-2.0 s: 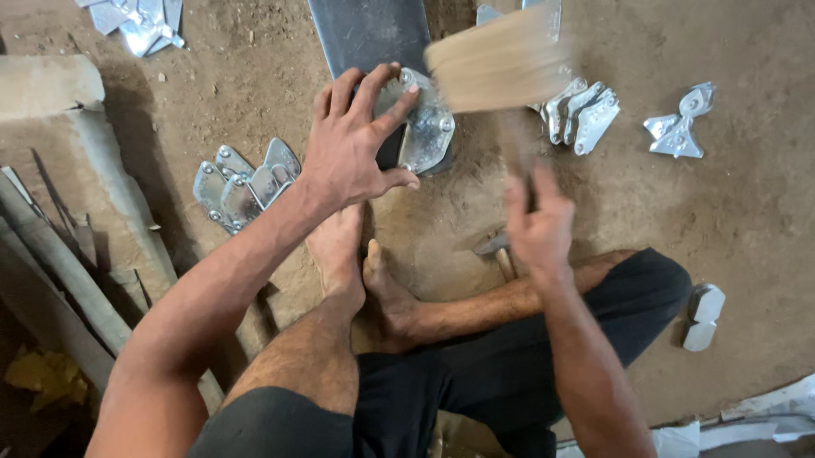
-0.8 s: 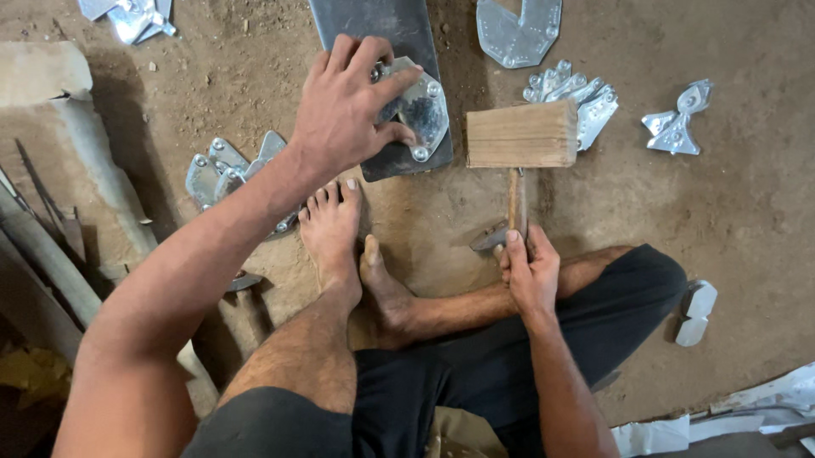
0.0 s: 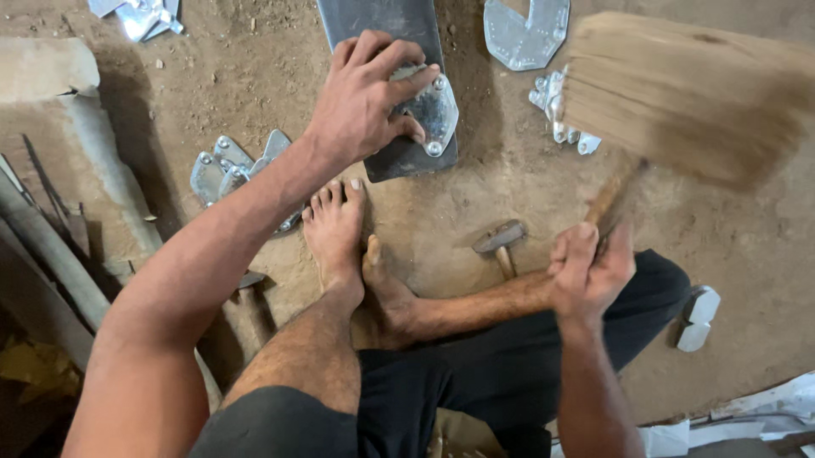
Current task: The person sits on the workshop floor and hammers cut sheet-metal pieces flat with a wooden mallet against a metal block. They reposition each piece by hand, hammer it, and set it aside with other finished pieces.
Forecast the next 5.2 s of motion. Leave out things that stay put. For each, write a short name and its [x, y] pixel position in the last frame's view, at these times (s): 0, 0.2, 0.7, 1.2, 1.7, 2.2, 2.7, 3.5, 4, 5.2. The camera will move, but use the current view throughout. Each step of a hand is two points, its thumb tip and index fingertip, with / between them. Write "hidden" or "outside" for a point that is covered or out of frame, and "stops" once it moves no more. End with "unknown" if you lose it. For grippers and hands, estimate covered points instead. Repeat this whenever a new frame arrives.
wooden mallet: [672, 108] [519, 114] [538, 124] [656, 74] [593, 98] [400, 58] [495, 185] [454, 217] [454, 217] [443, 57]
notched riveted sheet-metal plate: [427, 108] [424, 106] [420, 105] [421, 99] [401, 101] [389, 106] [393, 107] [248, 193] stops
notched riveted sheet-metal plate: [525, 37] [525, 37] [525, 37] [525, 37] [525, 37] [525, 37] [525, 37] [499, 32] [514, 20] [360, 123]
left hand: [415, 142]/[434, 72] [413, 144]/[434, 73] [423, 135]/[417, 62] [424, 129]/[420, 60] [401, 99]/[344, 45] [402, 103]/[397, 111] [387, 89]/[380, 82] [268, 222]/[261, 213] [280, 217]/[276, 200] [361, 110]/[357, 104]
right hand: [563, 217]/[566, 203] [525, 216]/[535, 211] [529, 225]/[528, 238] [567, 206]/[570, 186] [553, 221]/[583, 185] [480, 171]/[497, 118] [530, 265]/[544, 233] [517, 61]/[541, 18] [536, 46]/[542, 25] [495, 176]/[513, 163]

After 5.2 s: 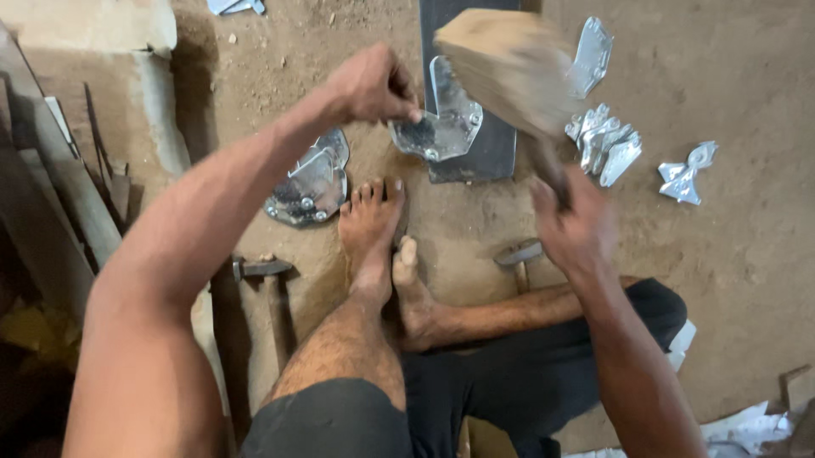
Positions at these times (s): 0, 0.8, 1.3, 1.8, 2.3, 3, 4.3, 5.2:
wooden mallet: [509, 79] [530, 102] [537, 117] [610, 170] [618, 164] [522, 76] [479, 124] [466, 99]
notched riveted sheet-metal plate: [444, 125] [448, 119] [445, 106] [435, 80] [447, 150] [429, 153] [430, 158] [433, 159]
left hand: [417, 115]/[412, 109] [434, 91]/[438, 96] [419, 118]/[427, 106] [414, 67]/[418, 43] [428, 141]/[411, 97] [423, 130]/[424, 99] [425, 125]/[421, 92] [425, 122]/[421, 94]
right hand: [542, 192]/[558, 183] [541, 212]/[554, 220] [541, 226]/[553, 242] [569, 260]/[556, 272] [574, 257]/[552, 268] [531, 198]/[536, 218] [512, 202]/[532, 208] [512, 207]/[539, 212]

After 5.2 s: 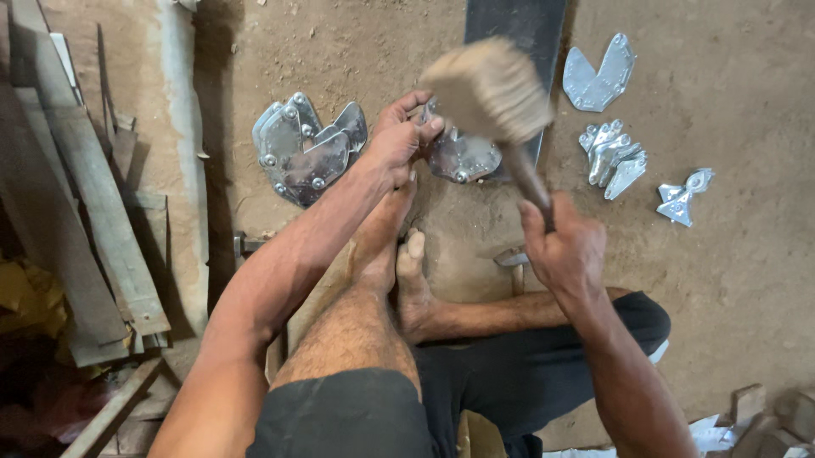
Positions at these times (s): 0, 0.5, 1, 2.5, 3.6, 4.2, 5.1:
wooden mallet: [492, 97] [472, 117] [484, 98] [591, 119] [631, 108] [572, 168] [585, 168]
notched riveted sheet-metal plate: [461, 153] [457, 156] [458, 150] [498, 129] [505, 125] [506, 132] [500, 129]
left hand: [446, 115]/[445, 86] [445, 117]/[448, 88] [440, 120]/[440, 93] [456, 168]/[502, 120] [475, 178]/[505, 115] [472, 189]/[528, 108] [472, 184]/[518, 108]
right hand: [524, 210]/[549, 218] [523, 214]/[546, 221] [524, 196]/[543, 200] [570, 222]/[567, 229] [581, 210]/[579, 207] [547, 255]/[538, 260] [564, 261]/[566, 266]

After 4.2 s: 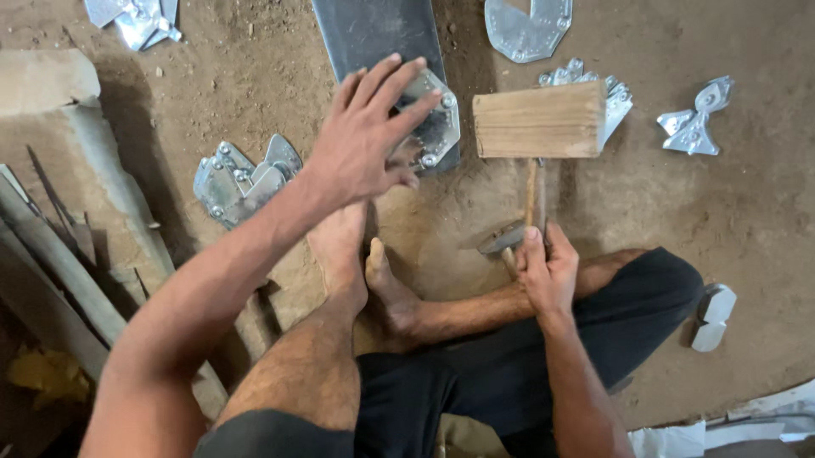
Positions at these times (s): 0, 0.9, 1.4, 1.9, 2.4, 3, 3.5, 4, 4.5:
wooden mallet: [537, 129] [547, 126] [544, 131] [533, 70] [560, 118] [659, 113] [513, 114] [550, 135] [643, 93]
notched riveted sheet-metal plate: [425, 121] [421, 118] [422, 132] [425, 127] [427, 133] [423, 110] [418, 107] [428, 112] [420, 106]
left hand: [413, 188]/[435, 90] [414, 183]/[429, 92] [406, 201]/[425, 102] [408, 197]/[424, 99] [404, 186]/[445, 107] [421, 144]/[421, 77] [420, 136]/[425, 72] [419, 147]/[447, 74] [427, 129]/[405, 63]
right hand: [532, 232]/[525, 239] [546, 237]/[554, 240] [534, 233]/[522, 225] [532, 198]/[538, 191] [545, 223]/[542, 241] [573, 234]/[564, 220] [532, 222]/[542, 225] [536, 229]/[541, 249] [559, 216]/[556, 214]

